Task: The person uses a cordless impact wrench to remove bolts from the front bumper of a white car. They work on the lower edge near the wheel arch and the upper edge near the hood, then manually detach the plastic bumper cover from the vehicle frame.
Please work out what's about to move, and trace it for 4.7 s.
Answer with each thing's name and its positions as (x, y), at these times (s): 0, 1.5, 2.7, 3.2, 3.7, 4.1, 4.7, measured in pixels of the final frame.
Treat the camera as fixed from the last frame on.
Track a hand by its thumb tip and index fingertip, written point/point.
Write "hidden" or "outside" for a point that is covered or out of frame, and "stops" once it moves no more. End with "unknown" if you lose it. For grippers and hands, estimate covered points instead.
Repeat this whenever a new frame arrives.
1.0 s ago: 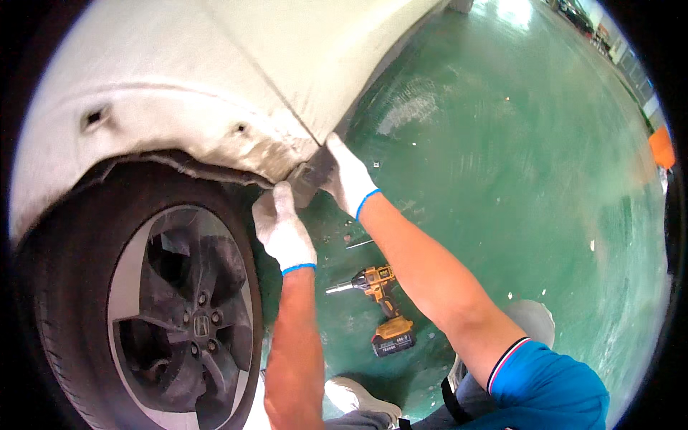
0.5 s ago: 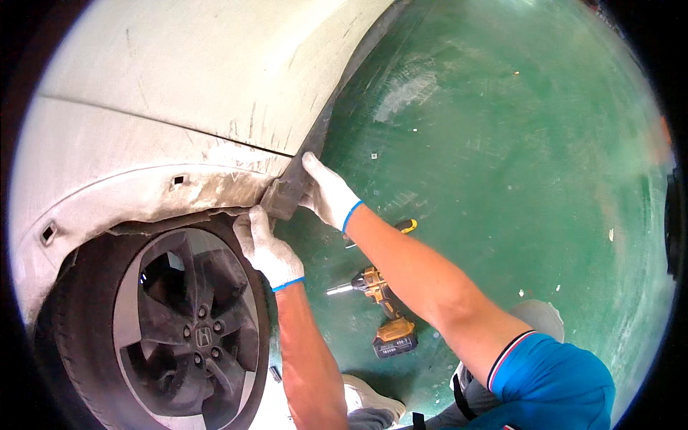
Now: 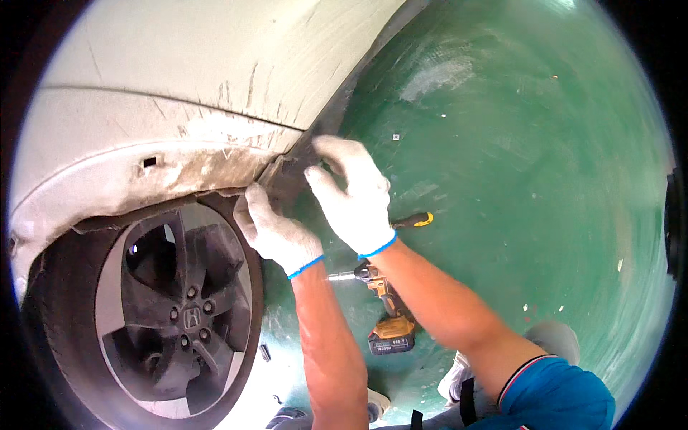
dark plastic wheel arch trim: (282, 183) (265, 175) (252, 187) (278, 185) (274, 176) (270, 186) (251, 195)
left hand: (252, 188)/(253, 184) (285, 195)/(268, 177) (263, 197)/(258, 183) (283, 192)/(274, 178) (270, 184)/(276, 177) (269, 190)/(274, 183) (258, 205)/(263, 192)
right hand: (313, 173)/(322, 136) (309, 172)/(265, 169) (271, 196)/(271, 186) (293, 191)/(277, 178) (276, 197)/(280, 179) (277, 199)/(284, 189) (264, 200)/(271, 197)

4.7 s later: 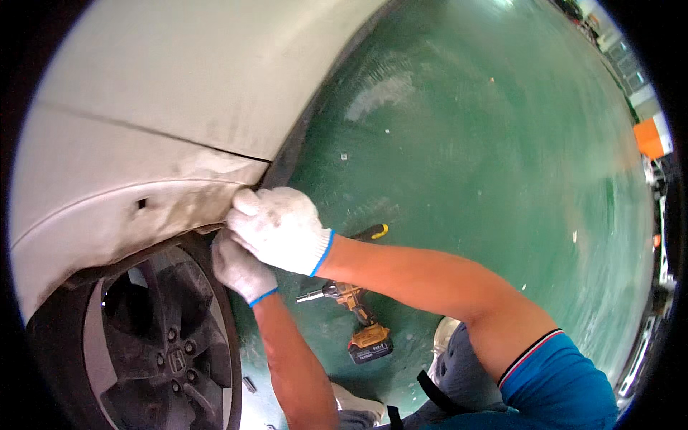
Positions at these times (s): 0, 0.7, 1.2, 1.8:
dark plastic wheel arch trim: (218, 228) (234, 209) (227, 232) (236, 213)
left hand: (223, 238)/(225, 225) (233, 277)/(239, 266) (205, 235)/(202, 217) (222, 231)/(217, 221)
right hand: (237, 231)/(243, 227) (250, 247)/(234, 224) (264, 229)/(238, 217) (405, 208)/(395, 201)

